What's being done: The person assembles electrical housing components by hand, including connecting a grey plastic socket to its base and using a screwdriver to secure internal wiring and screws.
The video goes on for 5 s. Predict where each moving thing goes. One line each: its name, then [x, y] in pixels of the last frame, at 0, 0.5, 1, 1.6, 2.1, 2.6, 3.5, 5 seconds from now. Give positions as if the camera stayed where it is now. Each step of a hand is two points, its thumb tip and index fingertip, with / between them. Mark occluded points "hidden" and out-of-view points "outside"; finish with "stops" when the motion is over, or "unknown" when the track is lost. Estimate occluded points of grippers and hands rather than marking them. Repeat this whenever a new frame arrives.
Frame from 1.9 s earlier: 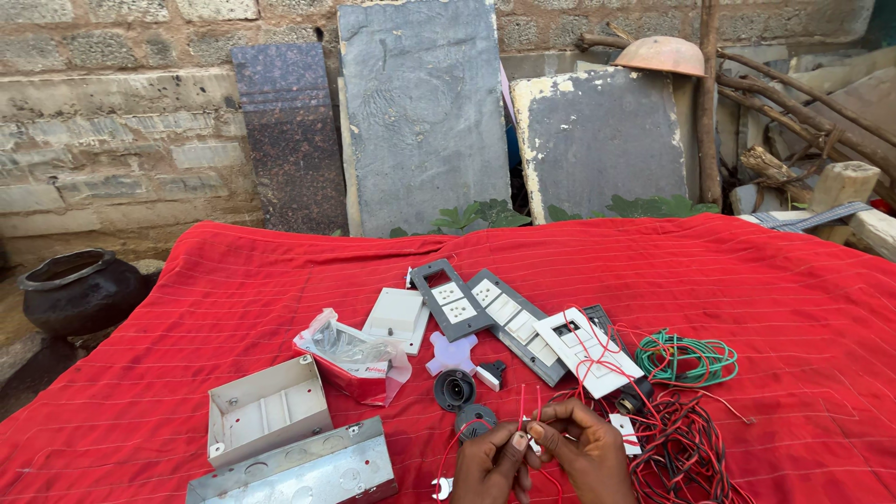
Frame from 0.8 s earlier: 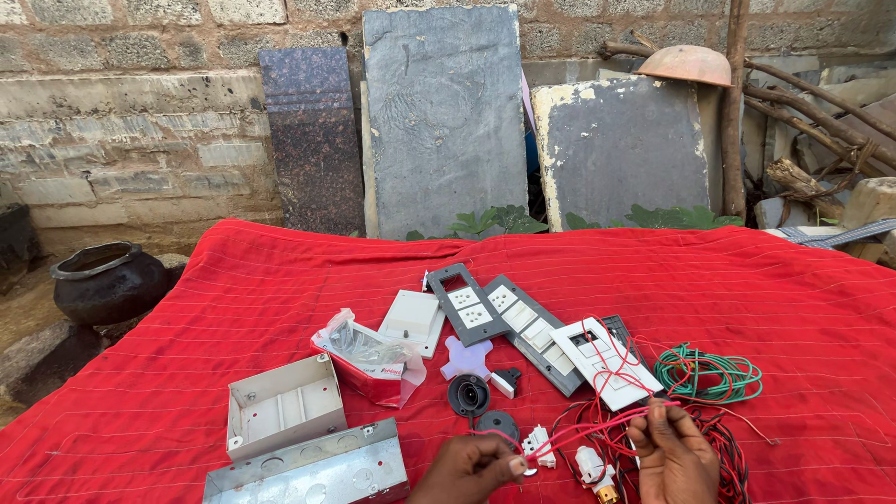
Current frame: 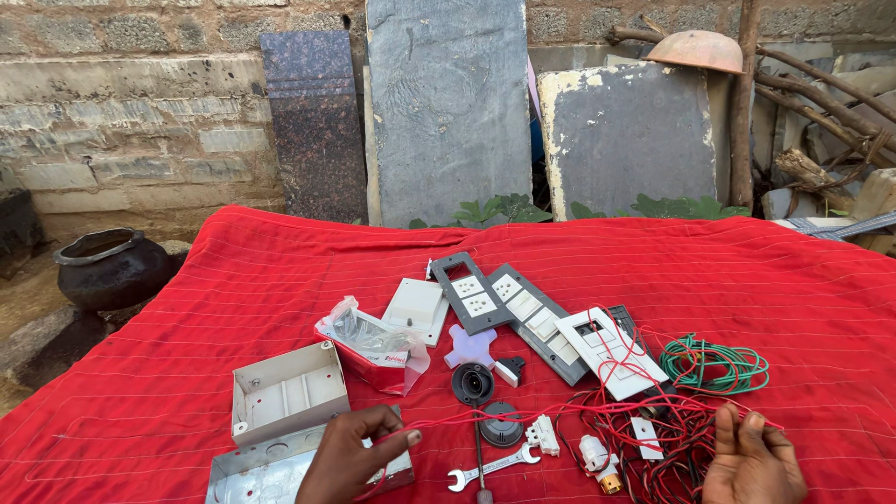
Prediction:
pair of thin red wires: [560, 410] [557, 416] [543, 413] [460, 418] [475, 414] [476, 412] [539, 436] [541, 435]
left hand: [415, 438]/[397, 448] [397, 410]/[386, 421] [472, 405]/[438, 364] [527, 440]/[533, 398] [533, 434]/[535, 416] [534, 433]/[531, 425] [531, 439]/[532, 433] [525, 436]/[529, 429]
right hand: [756, 419]/[759, 426] [735, 410]/[743, 417] [626, 400]/[627, 396] [551, 429]/[550, 415] [546, 432]/[545, 418] [567, 425]/[563, 404] [566, 418]/[564, 428] [562, 428]/[556, 439]

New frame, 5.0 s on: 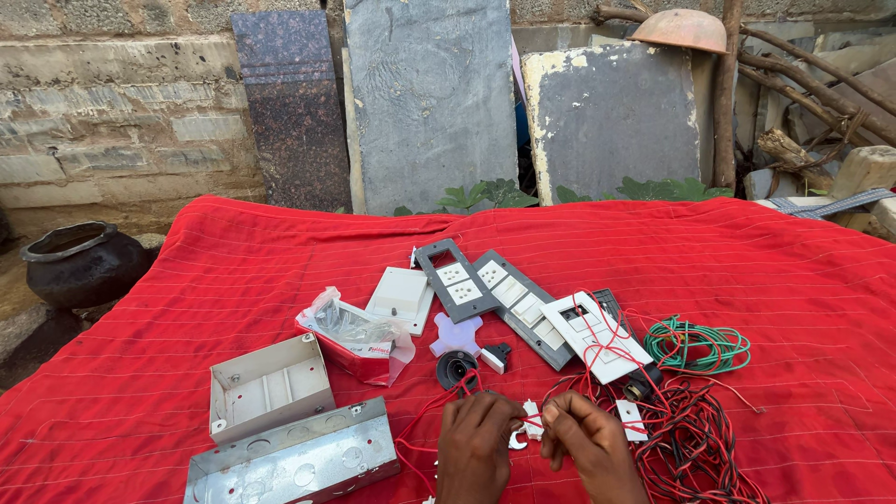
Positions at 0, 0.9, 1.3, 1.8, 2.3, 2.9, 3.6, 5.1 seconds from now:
pair of thin red wires: [529, 419] [522, 416] [522, 414] [519, 415] [508, 410] [469, 397] [456, 377] [523, 427]
left hand: [513, 421]/[516, 413] [517, 420]/[518, 413] [514, 418]/[516, 411] [510, 419]/[514, 410] [502, 412]/[503, 405] [483, 405]/[480, 394] [467, 396]/[464, 383] [528, 440]/[524, 431]
right hand: [550, 411]/[544, 422] [544, 417]/[542, 407] [552, 416]/[542, 408] [545, 421]/[535, 420] [542, 419]/[535, 420] [502, 446]/[501, 432] [538, 495]/[541, 488] [540, 431]/[534, 412]

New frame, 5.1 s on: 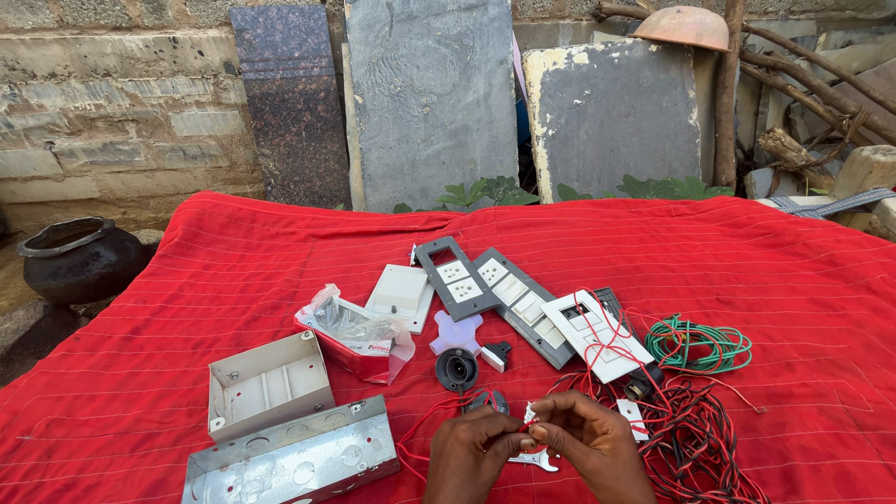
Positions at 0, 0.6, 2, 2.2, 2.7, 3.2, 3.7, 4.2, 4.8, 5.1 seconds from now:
pair of thin red wires: [524, 427] [533, 419] [449, 399] [453, 397] [591, 365] [481, 410] [470, 375] stops
small white rocker switch: hidden hidden hidden hidden hidden hidden hidden [492, 425] [525, 408] [525, 408]
left hand: [529, 440]/[525, 430] [526, 437]/[522, 420] [448, 384]/[468, 388] [446, 380]/[467, 373] [433, 497]/[406, 466] outside/[423, 474] outside/[448, 484] [472, 411]/[466, 406] [525, 425]/[516, 381] [525, 423]/[512, 383]
right hand: [541, 430]/[535, 411] [559, 411]/[554, 402] [473, 451]/[464, 432] [484, 434]/[476, 422] [624, 379]/[625, 364] [513, 426]/[504, 395] [491, 486]/[500, 455] [485, 444]/[490, 406] [538, 395]/[525, 386] [541, 391]/[523, 385]

